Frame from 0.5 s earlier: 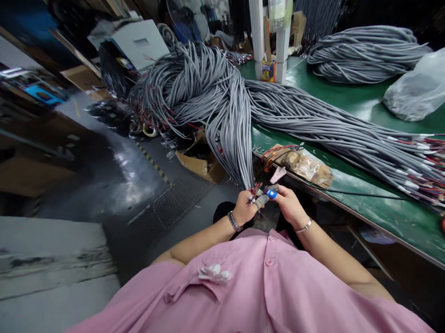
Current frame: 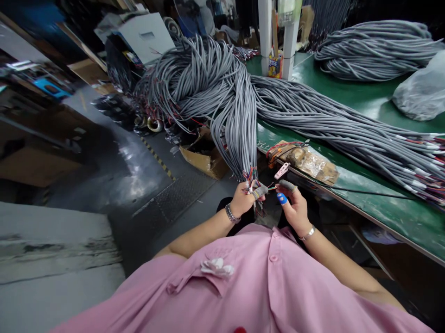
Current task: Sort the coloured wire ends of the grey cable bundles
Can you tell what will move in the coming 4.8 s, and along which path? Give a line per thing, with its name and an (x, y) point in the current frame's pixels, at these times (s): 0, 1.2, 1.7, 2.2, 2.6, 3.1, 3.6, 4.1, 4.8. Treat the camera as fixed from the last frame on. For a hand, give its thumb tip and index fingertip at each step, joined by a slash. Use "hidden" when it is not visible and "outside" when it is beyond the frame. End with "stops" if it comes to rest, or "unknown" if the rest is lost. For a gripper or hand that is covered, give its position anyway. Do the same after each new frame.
left hand: (268, 188)/(266, 193) (264, 186)/(261, 194) (265, 186)/(262, 194) (273, 185)/(270, 190) (276, 182)/(274, 186) (275, 185)/(272, 188) (274, 184)/(273, 189) (275, 183)/(272, 188) (275, 188)/(268, 197)
right hand: (278, 196)/(280, 182) (268, 186)/(268, 188) (277, 186)/(274, 190) (289, 170)/(282, 175) (292, 167)/(282, 172) (297, 166)/(280, 170) (292, 167)/(281, 170) (290, 166)/(282, 170) (275, 185)/(274, 183)

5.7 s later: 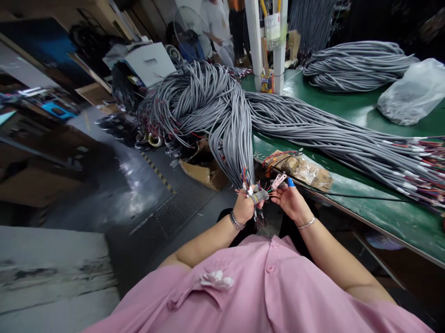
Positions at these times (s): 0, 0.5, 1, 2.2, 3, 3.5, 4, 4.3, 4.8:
right hand: (288, 180)/(277, 185) (286, 174)/(277, 179) (279, 189)/(272, 192) (273, 196)/(271, 197) (285, 174)/(276, 179) (294, 174)/(276, 181) (288, 176)/(277, 181) stops

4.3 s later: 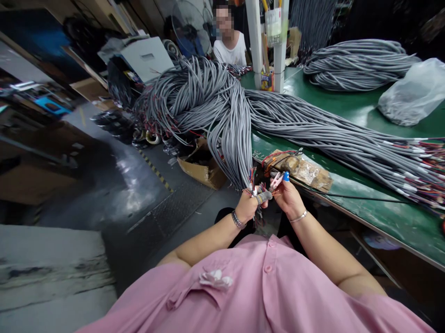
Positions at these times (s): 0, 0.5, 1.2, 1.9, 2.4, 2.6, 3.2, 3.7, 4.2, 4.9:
grey cable bundle with coloured wire ends: (233, 132) (233, 133) (233, 133) (233, 132) (233, 133) (233, 132) (232, 133) (232, 133) (228, 138) (211, 150)
left hand: (270, 193)/(268, 198) (265, 196)/(265, 200) (269, 191)/(266, 202) (266, 192)/(264, 201) (266, 189)/(266, 199) (265, 191)/(264, 200) (267, 188)/(264, 192) (269, 193)/(265, 196) (255, 196)/(258, 193) (241, 203)/(244, 197)
right hand: (285, 173)/(276, 177) (286, 175)/(277, 180) (286, 173)/(276, 179) (284, 177)/(276, 180) (283, 176)/(277, 178) (290, 176)/(276, 181) (287, 174)/(277, 180) (287, 174)/(277, 179) (293, 187)/(285, 191) (316, 321)/(297, 292)

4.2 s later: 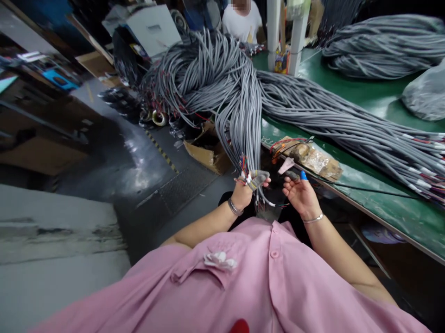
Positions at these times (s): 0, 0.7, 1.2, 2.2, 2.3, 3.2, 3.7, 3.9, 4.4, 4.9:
grey cable bundle with coloured wire ends: (241, 117) (223, 128) (221, 120) (211, 108) (211, 107) (221, 113) (236, 117) (238, 115) (240, 114) (243, 115)
left hand: (264, 178)/(266, 176) (249, 184)/(252, 179) (255, 188)/(258, 183) (243, 201)/(249, 176) (240, 202)/(247, 175) (229, 183)/(239, 178) (263, 189)/(263, 182) (265, 187)/(264, 188) (265, 186)/(261, 194) (268, 182)/(265, 189)
right hand: (302, 174)/(293, 178) (319, 289)/(303, 264) (313, 251)/(304, 240) (229, 197)/(225, 193) (227, 197)/(223, 194) (286, 211)/(283, 202) (261, 194)/(265, 193) (260, 192)/(264, 191) (265, 182)/(265, 180) (270, 180)/(272, 182)

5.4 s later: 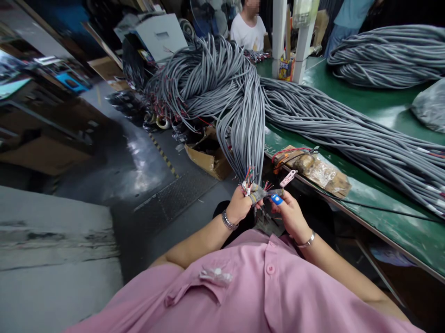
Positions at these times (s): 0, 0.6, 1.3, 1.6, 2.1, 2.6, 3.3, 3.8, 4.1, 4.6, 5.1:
left hand: (267, 193)/(263, 199) (267, 195)/(265, 200) (271, 202)/(264, 206) (267, 195)/(265, 199) (267, 197)/(263, 202) (267, 196)/(264, 200) (263, 191)/(260, 198) (269, 201)/(264, 204) (266, 195)/(262, 201) (267, 196)/(261, 202) (268, 205)/(260, 208)

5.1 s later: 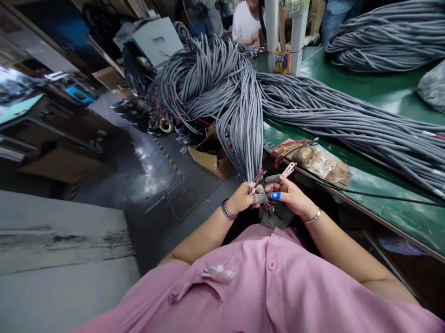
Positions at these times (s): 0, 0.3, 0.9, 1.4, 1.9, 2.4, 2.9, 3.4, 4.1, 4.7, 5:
left hand: (268, 199)/(261, 201) (271, 202)/(263, 204) (271, 201)/(263, 204) (269, 199)/(261, 202) (268, 195)/(262, 200) (271, 184)/(270, 187) (278, 180)/(278, 184) (277, 183)/(276, 187) stops
right hand: (272, 196)/(269, 183) (268, 192)/(269, 185) (268, 194)/(270, 186) (277, 194)/(277, 183) (287, 183)/(287, 184) (295, 169)/(282, 176) (301, 166)/(286, 172) (303, 166)/(287, 170) (295, 169)/(285, 172) (298, 165)/(286, 169) (301, 165)/(286, 170)

